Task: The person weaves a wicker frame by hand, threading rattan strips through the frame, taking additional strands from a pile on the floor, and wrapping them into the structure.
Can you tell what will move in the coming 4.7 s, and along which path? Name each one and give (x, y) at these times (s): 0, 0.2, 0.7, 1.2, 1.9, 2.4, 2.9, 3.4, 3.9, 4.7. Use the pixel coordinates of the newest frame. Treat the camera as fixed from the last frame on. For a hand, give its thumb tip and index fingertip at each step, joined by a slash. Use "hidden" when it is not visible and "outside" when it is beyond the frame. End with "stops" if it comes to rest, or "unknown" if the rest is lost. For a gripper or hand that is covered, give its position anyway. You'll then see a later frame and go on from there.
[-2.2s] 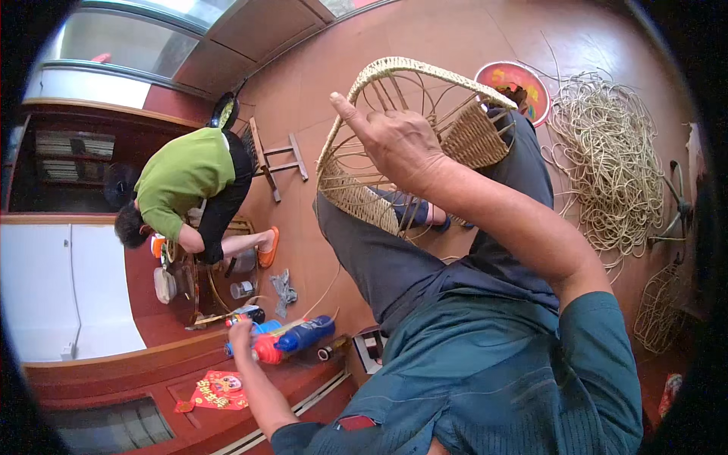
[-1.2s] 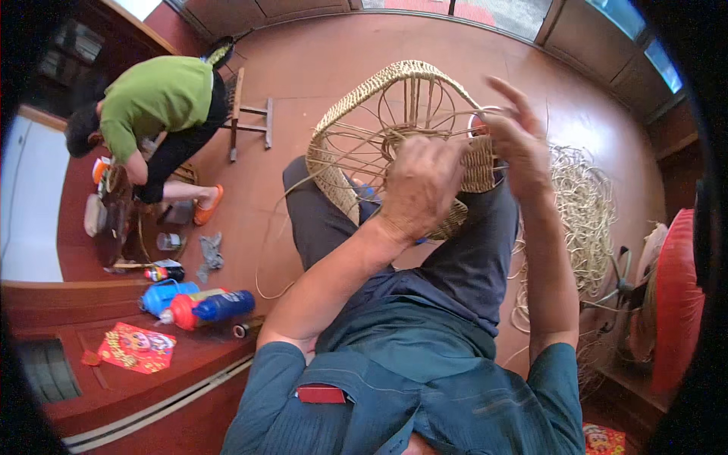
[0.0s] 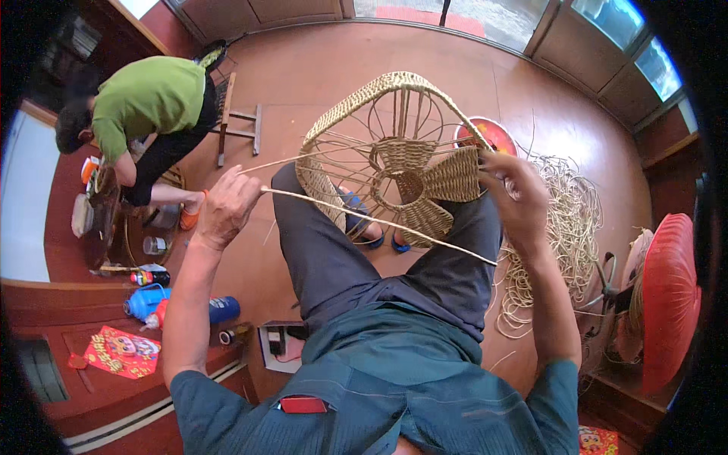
long rattan strand: (370, 218) (362, 219) (274, 205) (193, 186) (297, 168) (410, 122) (421, 109) (376, 82) (489, 139) (555, 215)
left hand: (261, 190)/(254, 189) (247, 189)/(243, 186) (206, 188)/(203, 185) (112, 258)/(107, 266) (308, 206)/(305, 203) (385, 151)/(392, 136) (409, 132)/(406, 125) (404, 142)/(408, 134) (437, 147)/(443, 139) (450, 144)/(448, 140)
right hand: (484, 176)/(491, 161) (393, 144)/(402, 139) (362, 149)/(372, 135) (365, 131)/(362, 89) (371, 135)/(372, 87) (436, 128)/(429, 116) (450, 115)/(460, 78) (424, 129)/(433, 76) (534, 154)/(532, 126) (633, 294)/(630, 296)

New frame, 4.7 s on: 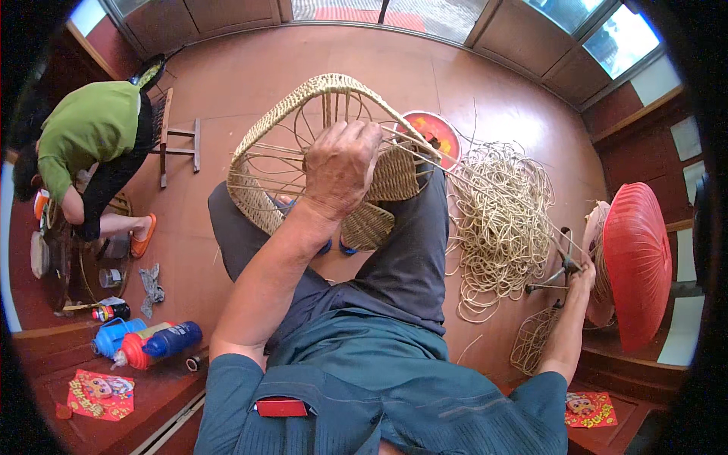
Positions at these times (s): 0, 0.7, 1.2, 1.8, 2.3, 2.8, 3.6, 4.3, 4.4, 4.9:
long rattan strand: (495, 196) (468, 204) (374, 129) (346, 105) (351, 107) (264, 141) (165, 202) (180, 265) (186, 273) (202, 277)
left hand: (377, 142)/(374, 138) (367, 129)/(367, 109) (351, 135)/(341, 128) (324, 97)/(329, 88) (332, 117)/(332, 107) (211, 158)/(210, 128) (78, 284)/(80, 286) (104, 341)/(106, 349) (116, 331)/(118, 337) (189, 269)/(190, 273)
right hand: (587, 255)/(584, 258) (514, 243)/(521, 238) (402, 172)/(401, 148) (339, 177)/(334, 132) (340, 174)/(336, 136) (326, 158)/(320, 136) (301, 147)/(303, 137) (293, 145)/(289, 131) (294, 143)/(286, 126) (289, 133)/(275, 88)

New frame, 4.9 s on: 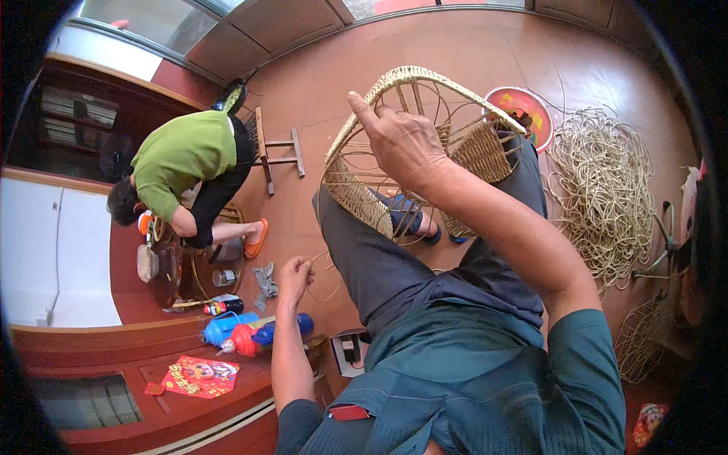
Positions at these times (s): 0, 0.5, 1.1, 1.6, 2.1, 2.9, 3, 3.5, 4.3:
long rattan strand: (322, 267) (367, 135) (427, 95) (397, 62) (385, 79) (538, 106) (559, 115) (568, 144) (575, 177)
left hand: (309, 260)/(310, 265) (346, 192)/(345, 182) (409, 135)/(409, 126) (419, 129)/(417, 123) (416, 134)/(416, 124) (455, 124)/(451, 121) (459, 123)/(455, 120) (458, 121)/(454, 120) (455, 112)/(442, 96)
right hand: (379, 131)/(354, 94) (391, 120)/(388, 101) (467, 85)/(461, 76) (445, 122)/(435, 81) (429, 122)/(414, 59) (622, 118)/(623, 102) (652, 143)/(653, 132) (647, 182)/(648, 177) (623, 208)/(620, 207)

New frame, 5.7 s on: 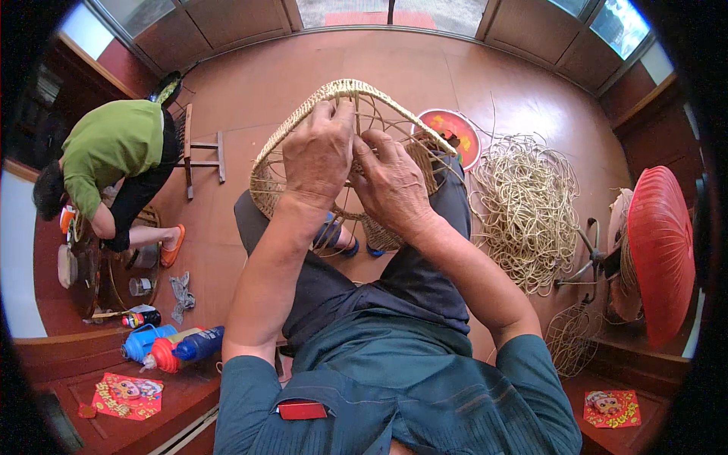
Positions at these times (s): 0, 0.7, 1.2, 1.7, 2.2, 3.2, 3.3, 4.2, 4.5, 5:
long rattan strand: (375, 114) (365, 128) (373, 126) (368, 132) (310, 145) (161, 293) (205, 251) (273, 163) (277, 156) (284, 154)
left hand: (347, 119)/(346, 110) (324, 136)/(322, 122) (320, 142)/(322, 123) (315, 142)/(318, 122) (259, 168)/(262, 150) (125, 287)/(124, 299) (170, 257)/(172, 248) (314, 167)/(313, 137) (314, 165)/(311, 139) (325, 161)/(332, 143)
right hand: (361, 172)/(354, 136) (431, 205)/(435, 193) (470, 312)/(470, 328) (514, 311)/(504, 321) (362, 171)/(356, 155) (318, 148)/(328, 152) (318, 149)/(329, 153) (322, 148)/(334, 141) (325, 145)/(333, 137) (329, 135)/(341, 133)

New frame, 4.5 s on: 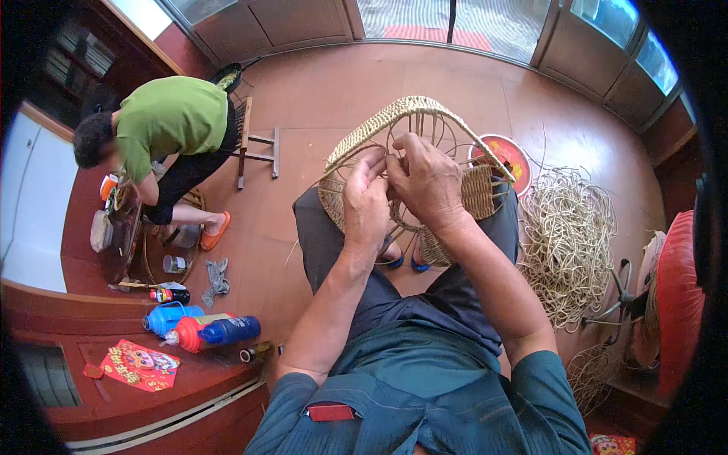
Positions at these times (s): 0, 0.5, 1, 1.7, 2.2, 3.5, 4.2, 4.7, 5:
long rattan strand: (347, 159) (352, 159) (386, 141) (482, 215) (410, 198) (237, 249) (308, 203) (376, 149) (428, 136)
left hand: (382, 174)/(380, 148) (392, 172)/(400, 155) (414, 169)/(408, 151) (383, 216)/(368, 214) (306, 202)/(292, 204) (218, 264)/(207, 263) (320, 236)/(316, 235) (386, 194)/(387, 179) (414, 162)/(415, 153)
right hand: (394, 156)/(403, 150) (400, 147)/(409, 147) (416, 157)/(410, 160) (604, 208)/(604, 218) (570, 232)/(577, 231) (397, 144)/(383, 96) (393, 141)/(396, 102) (427, 145)/(423, 133) (456, 142)/(454, 133)

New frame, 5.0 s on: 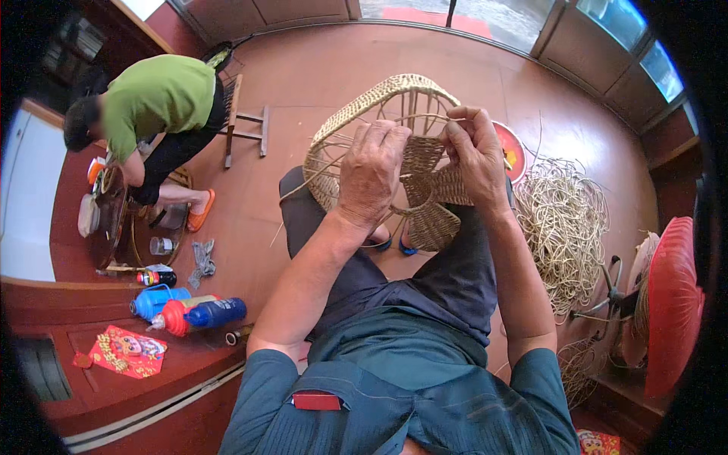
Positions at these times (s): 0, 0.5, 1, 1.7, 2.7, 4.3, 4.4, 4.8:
long rattan strand: (421, 116) (414, 92) (405, 108) (525, 146) (515, 207) (440, 114) (439, 114) (370, 117)
left hand: (405, 142)/(407, 133) (415, 127)/(413, 122) (413, 137)/(414, 129) (449, 139)/(449, 137) (449, 126)/(443, 110) (408, 115)/(400, 101) (407, 114)/(398, 100) (327, 127)/(324, 106)
right hand: (450, 124)/(448, 115) (441, 127)/(447, 104) (429, 130)/(440, 80) (601, 178)/(603, 165) (554, 239)/(554, 233) (413, 165)/(417, 128) (412, 166)/(417, 129) (403, 154)/(406, 128)

